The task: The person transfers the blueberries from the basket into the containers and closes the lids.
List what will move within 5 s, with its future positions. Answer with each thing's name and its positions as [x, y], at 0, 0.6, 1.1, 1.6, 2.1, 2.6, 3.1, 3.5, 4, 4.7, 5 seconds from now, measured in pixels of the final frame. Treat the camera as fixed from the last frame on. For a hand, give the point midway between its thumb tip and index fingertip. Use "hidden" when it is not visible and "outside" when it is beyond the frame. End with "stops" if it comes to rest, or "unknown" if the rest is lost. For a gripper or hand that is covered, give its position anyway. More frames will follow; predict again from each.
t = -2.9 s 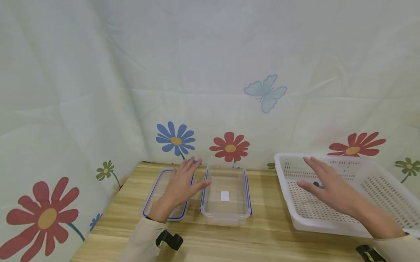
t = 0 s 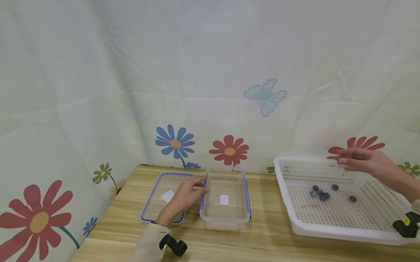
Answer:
dark blueberry: [316, 188] [316, 188] [316, 188] [316, 188] [316, 188] [316, 188] [314, 187] [313, 187] [313, 187] [312, 178] [314, 172]
right hand: [331, 157] [329, 162] [326, 164] [321, 170] [313, 178] [308, 183] [308, 184] [307, 185] [307, 184] [306, 177] [308, 172]

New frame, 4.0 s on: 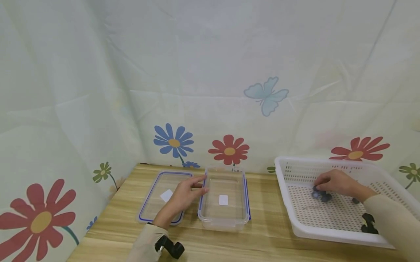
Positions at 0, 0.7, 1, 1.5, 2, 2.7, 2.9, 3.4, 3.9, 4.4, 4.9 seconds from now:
dark blueberry: [315, 188] [314, 179] [316, 173] [310, 164] [304, 160] [289, 160] [285, 161] [270, 164] [255, 169] [239, 180] [234, 188]
right hand: [309, 185] [308, 178] [309, 172] [304, 164] [299, 160] [284, 161] [280, 161] [265, 164] [250, 169] [235, 180] [230, 186]

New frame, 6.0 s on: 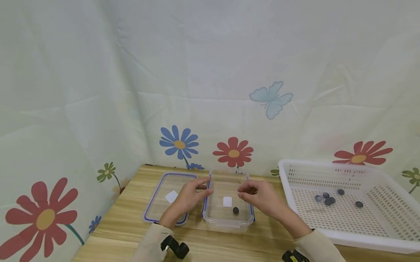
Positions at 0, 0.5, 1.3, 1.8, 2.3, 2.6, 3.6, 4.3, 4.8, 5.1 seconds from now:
right hand: [234, 192] [240, 182] [265, 165] [282, 163] [299, 159] [308, 159] [319, 173] [320, 182] [319, 188] [318, 191]

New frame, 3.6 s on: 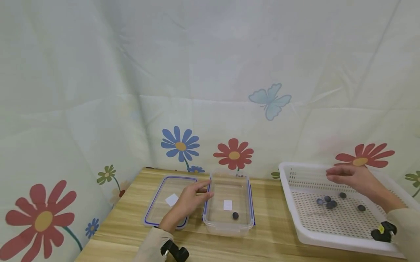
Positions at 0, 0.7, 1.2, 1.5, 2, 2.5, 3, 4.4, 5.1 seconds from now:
dusty blue blueberry: [327, 199] [327, 199] [327, 199] [327, 199] [326, 197] [326, 197] [326, 190] [313, 164] [298, 162]
right hand: [320, 173] [321, 183] [320, 189] [320, 192] [319, 195] [318, 194] [318, 188] [306, 163] [292, 161]

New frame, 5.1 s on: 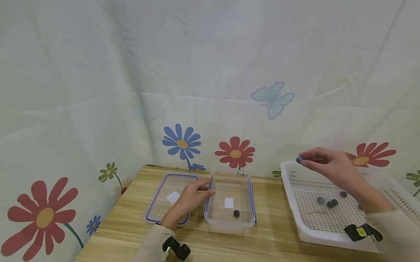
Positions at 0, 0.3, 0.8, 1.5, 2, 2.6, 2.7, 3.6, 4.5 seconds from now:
dusty blue blueberry: [300, 159] [293, 161] [280, 164] [259, 177] [246, 181] [234, 194] [233, 196] [226, 214] [226, 214]
right hand: [295, 159] [288, 161] [276, 164] [254, 176] [242, 181] [230, 192] [229, 194] [228, 196] [244, 178]

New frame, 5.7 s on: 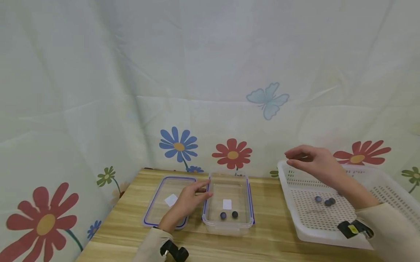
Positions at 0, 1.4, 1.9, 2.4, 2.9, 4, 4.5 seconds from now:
right hand: [281, 159] [312, 161] [317, 171] [319, 180] [320, 186] [324, 200] [322, 193]

